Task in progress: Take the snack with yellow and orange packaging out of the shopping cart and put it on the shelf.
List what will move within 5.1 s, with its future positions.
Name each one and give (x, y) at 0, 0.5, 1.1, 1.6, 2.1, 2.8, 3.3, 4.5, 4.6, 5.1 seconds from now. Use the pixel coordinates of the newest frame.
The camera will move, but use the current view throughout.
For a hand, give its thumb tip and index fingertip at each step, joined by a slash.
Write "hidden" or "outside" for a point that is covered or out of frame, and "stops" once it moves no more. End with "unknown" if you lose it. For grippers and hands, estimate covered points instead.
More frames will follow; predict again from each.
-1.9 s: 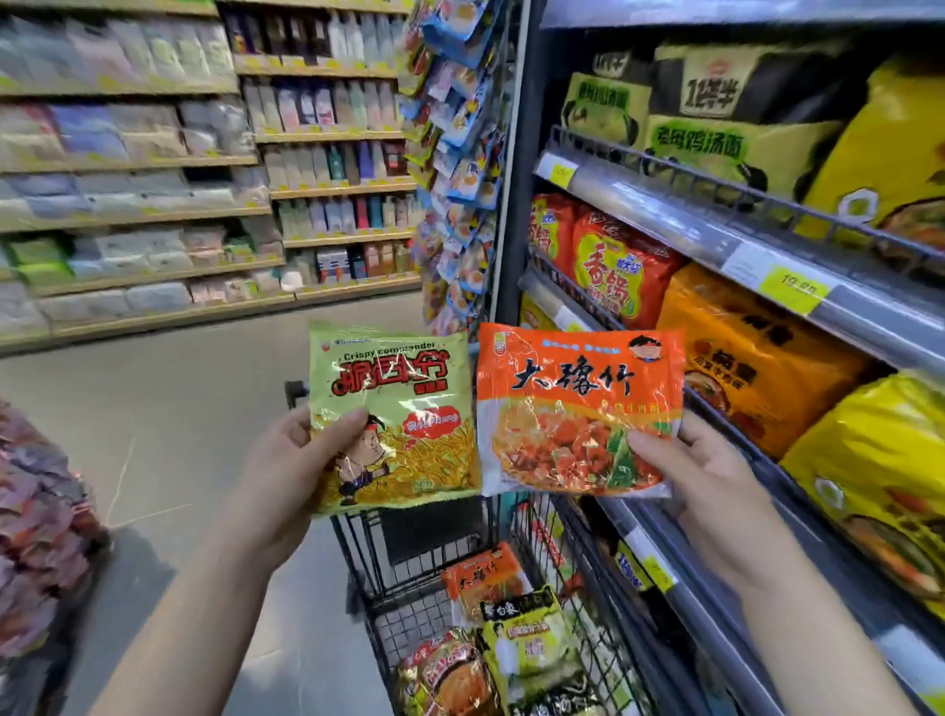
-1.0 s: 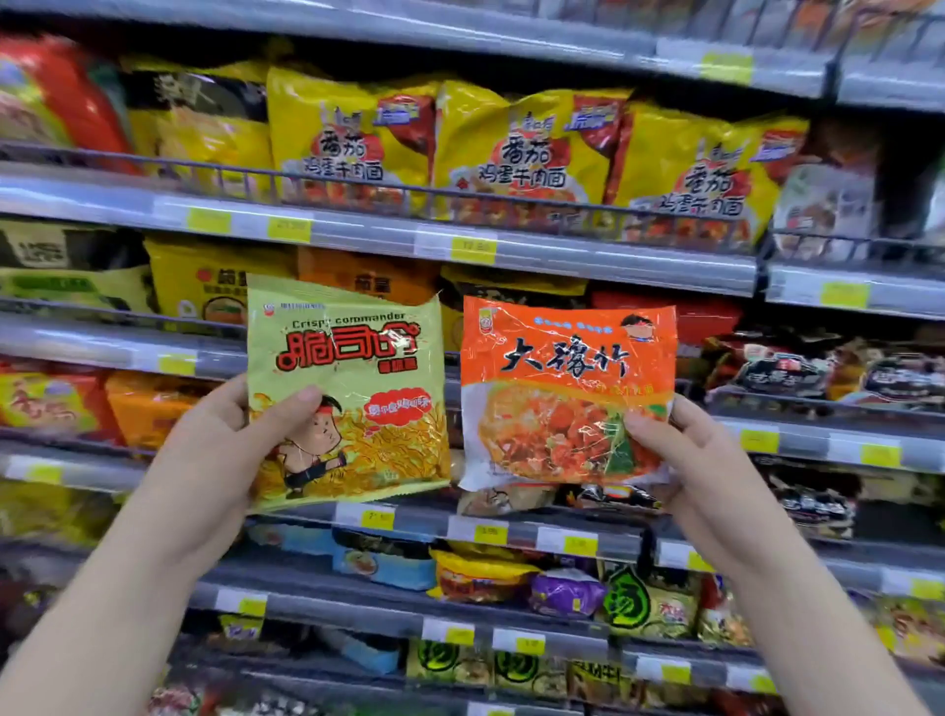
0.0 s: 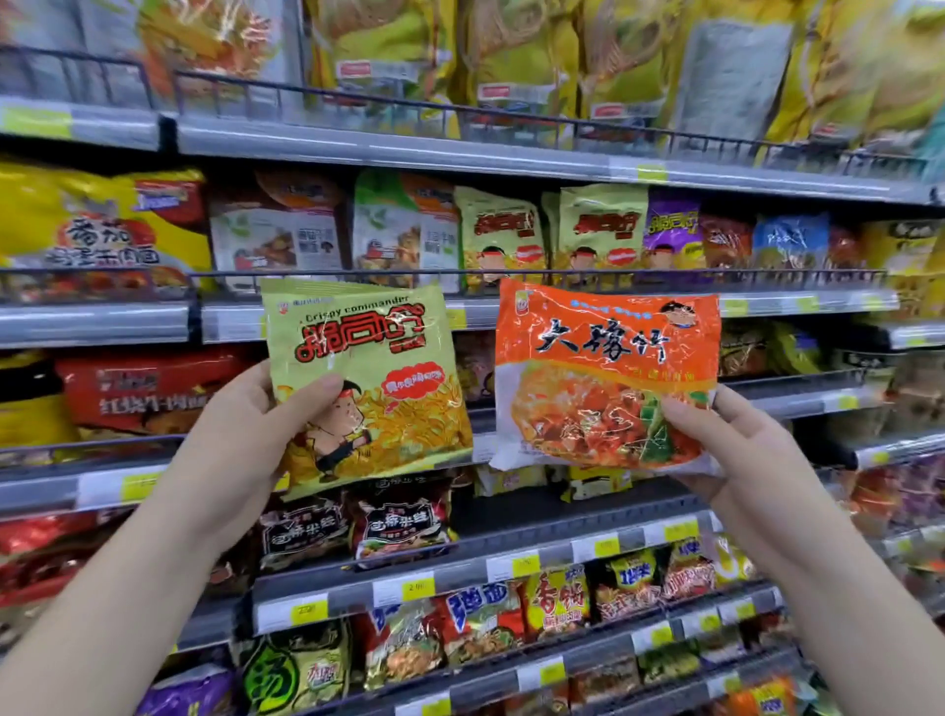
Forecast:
green and yellow Crispy Commander snack packet: (366, 381) (467, 295) (495, 245) (489, 226) hidden hidden (516, 235) stops
orange noodle snack packet: (607, 378) (658, 329) (639, 286) (667, 278) hidden hidden hidden (817, 281) (822, 274) (796, 253)
left hand: (339, 378)/(345, 361) (456, 289)/(442, 278) (491, 250)/(476, 242) (478, 226)/(466, 218) unknown
right hand: (669, 410)/(649, 386) (706, 348)/(686, 337) (677, 302)/(659, 293) (688, 298)/(691, 288) unknown

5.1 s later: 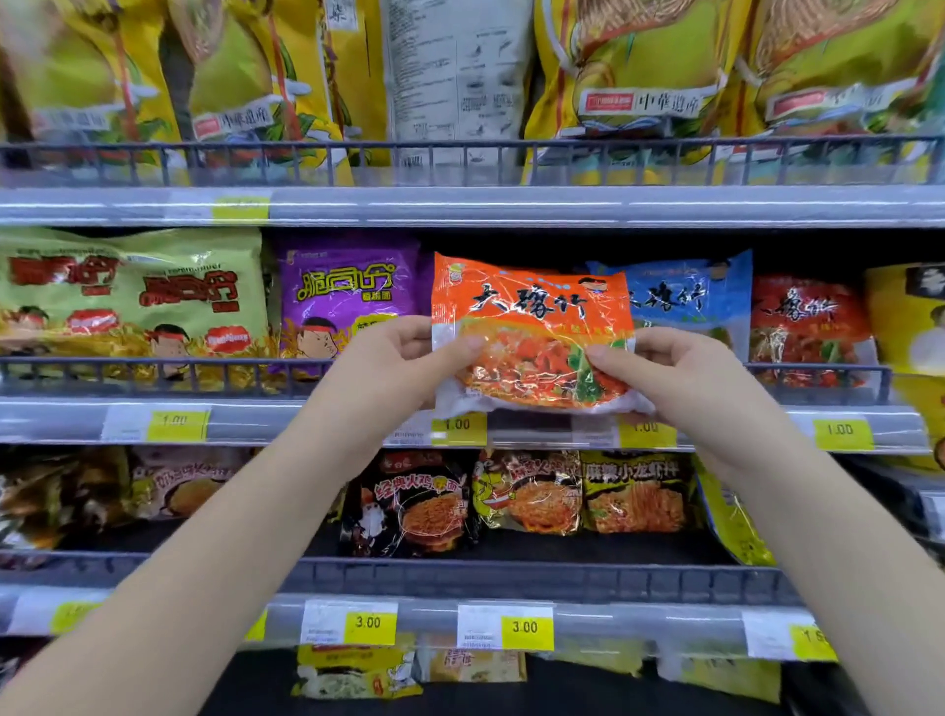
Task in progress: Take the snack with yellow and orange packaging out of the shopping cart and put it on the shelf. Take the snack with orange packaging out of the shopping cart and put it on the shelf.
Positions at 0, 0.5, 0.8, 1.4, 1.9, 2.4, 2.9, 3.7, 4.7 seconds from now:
orange noodle snack packet: (533, 337) (528, 292) (527, 292) (523, 316) (527, 320) (532, 319) (532, 320) (527, 320) (542, 319)
left hand: (481, 346)/(476, 343) (484, 301)/(461, 287) (492, 311)/(454, 282) (485, 348)/(445, 301) (464, 343)/(440, 296) (446, 330)/(427, 269) (459, 321)/(432, 269) (477, 314)/(473, 288) (438, 334)/(434, 314)
right hand: (591, 344)/(605, 380) (572, 290)/(599, 283) (564, 297)/(593, 280) (557, 337)/(583, 312) (554, 340)/(591, 323) (576, 341)/(593, 336) (586, 331)/(610, 309) (587, 319)/(581, 304) (481, 333)/(479, 327)

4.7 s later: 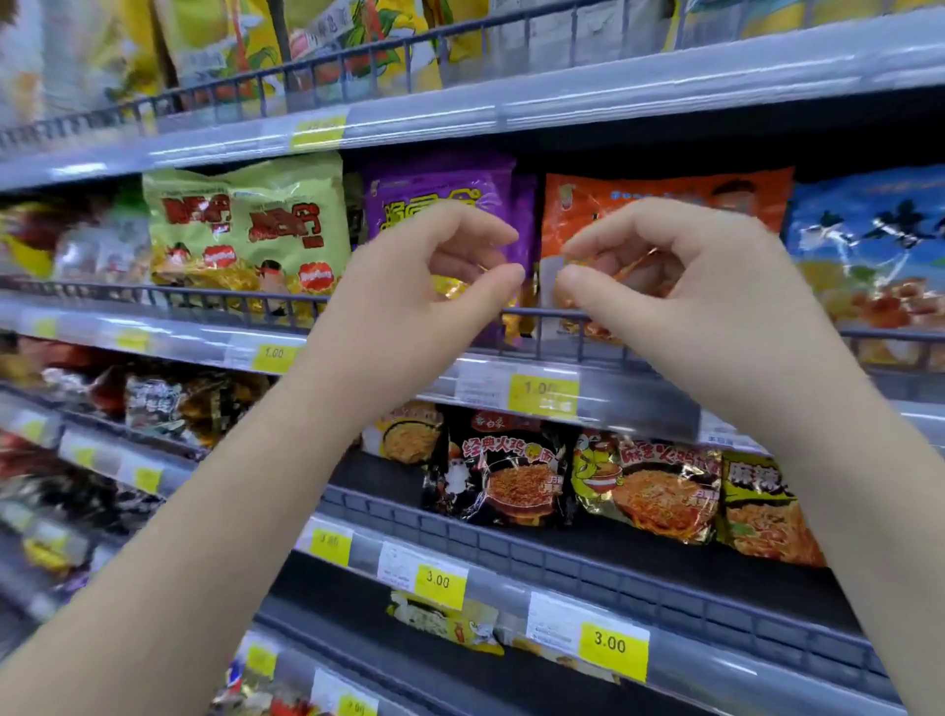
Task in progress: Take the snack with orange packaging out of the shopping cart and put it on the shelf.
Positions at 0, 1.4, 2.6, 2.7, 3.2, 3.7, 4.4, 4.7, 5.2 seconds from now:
left hand: (513, 272)/(513, 246) outside outside outside outside outside outside outside outside
right hand: (567, 270)/(565, 263) outside outside outside outside outside outside outside outside

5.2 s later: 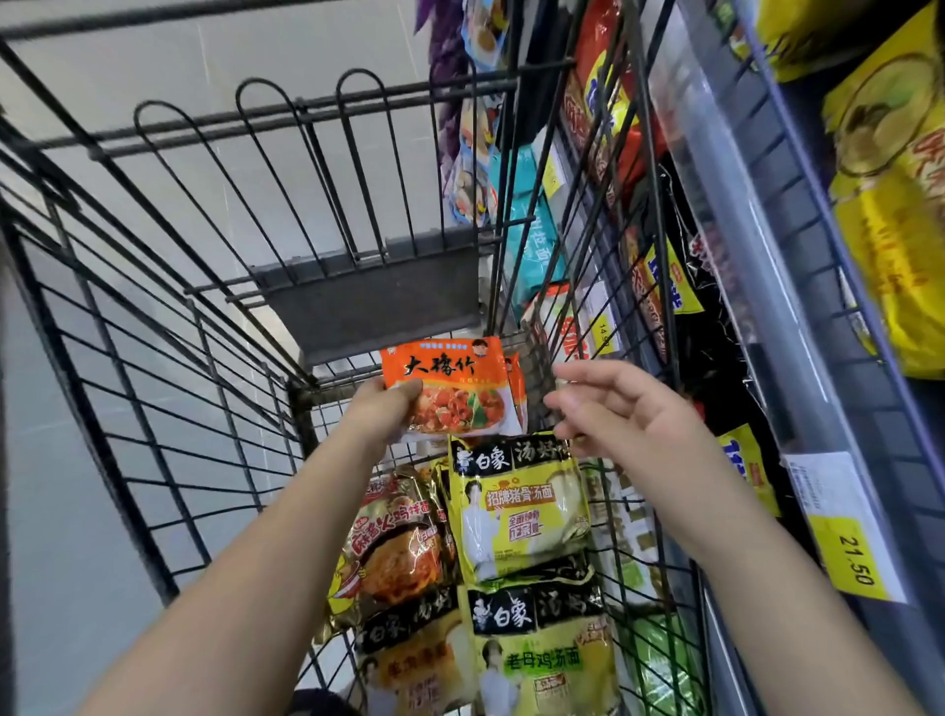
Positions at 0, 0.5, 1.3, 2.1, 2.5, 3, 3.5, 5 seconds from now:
orange noodle snack packet: (449, 387) (367, 375) (214, 409) (223, 403) (189, 395) outside hidden hidden
orange noodle snack packet: (515, 387) (515, 387) (490, 384) (469, 373) (459, 377) (470, 264) hidden hidden
left hand: (416, 379)/(410, 388) (316, 390)/(321, 401) (29, 482)/(154, 403) (49, 469)/(156, 400) (22, 445)/(113, 391) unknown
right hand: (564, 398)/(558, 372) (522, 371)/(522, 357) (462, 401)/(521, 391) (443, 393)/(471, 386) (450, 373)/(472, 368) (615, 238)/(580, 200) unknown

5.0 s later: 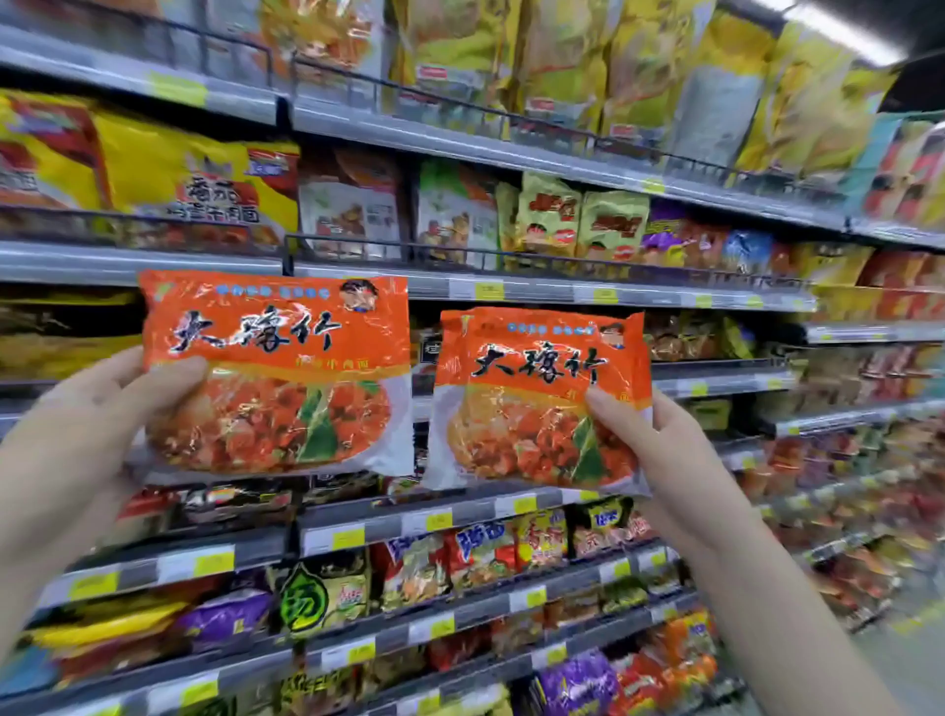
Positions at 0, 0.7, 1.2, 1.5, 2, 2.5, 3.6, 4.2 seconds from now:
orange noodle snack packet: (275, 376) (739, 348) (704, 303) (704, 296) (720, 273) (742, 268) (742, 273) (742, 256)
orange noodle snack packet: (540, 402) (897, 383) (827, 310) (801, 295) (769, 269) (741, 249) (701, 250) (748, 244)
left hand: (177, 372)/(190, 371) (731, 345)/(692, 332) (671, 297)/(691, 295) (676, 291)/(697, 289) (698, 267)/(712, 265) (740, 264)/(718, 259) (743, 265)/(713, 258) (730, 248)/(718, 248)
right hand: (589, 396)/(579, 385) (940, 389)/outside (860, 305)/(848, 307) (828, 292)/(813, 289) (786, 267)/(781, 270) (756, 247)/(748, 249) (720, 255)/(718, 238) (757, 237)/(749, 239)

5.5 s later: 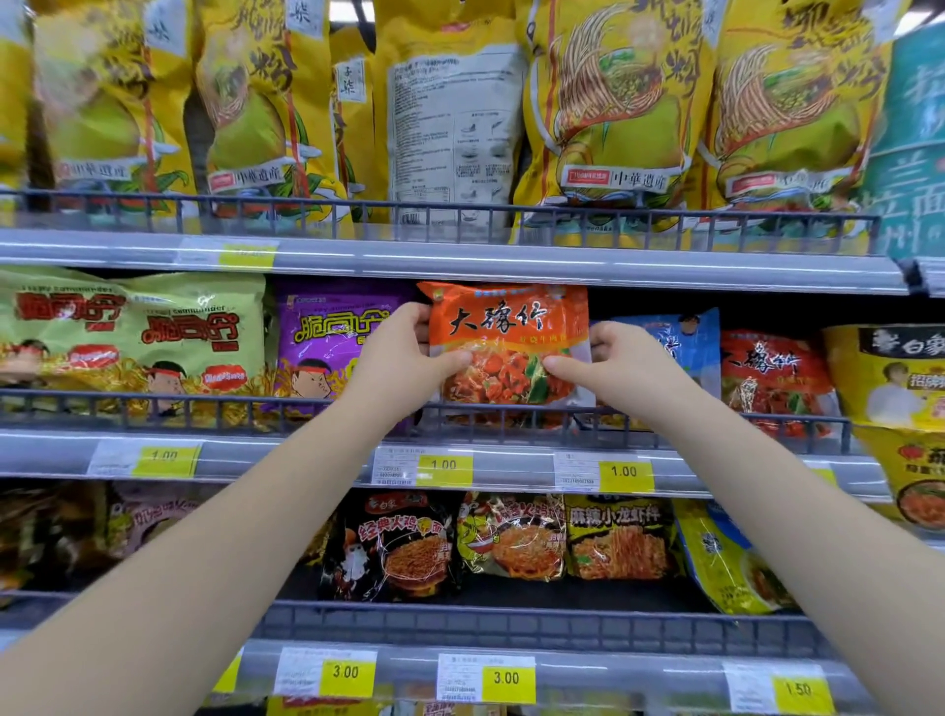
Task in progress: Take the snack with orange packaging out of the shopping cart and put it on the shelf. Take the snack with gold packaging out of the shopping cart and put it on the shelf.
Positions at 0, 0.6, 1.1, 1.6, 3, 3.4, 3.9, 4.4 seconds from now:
orange noodle snack packet: (506, 345) (506, 361) (506, 365) (484, 362) hidden hidden hidden hidden
left hand: (471, 357)/(446, 321) (474, 376)/(424, 316) (462, 373)/(423, 317) (410, 381)/(382, 340) unknown
right hand: (542, 356)/(565, 355) (547, 383)/(604, 388) (566, 363)/(598, 346) (468, 360)/(486, 346) unknown

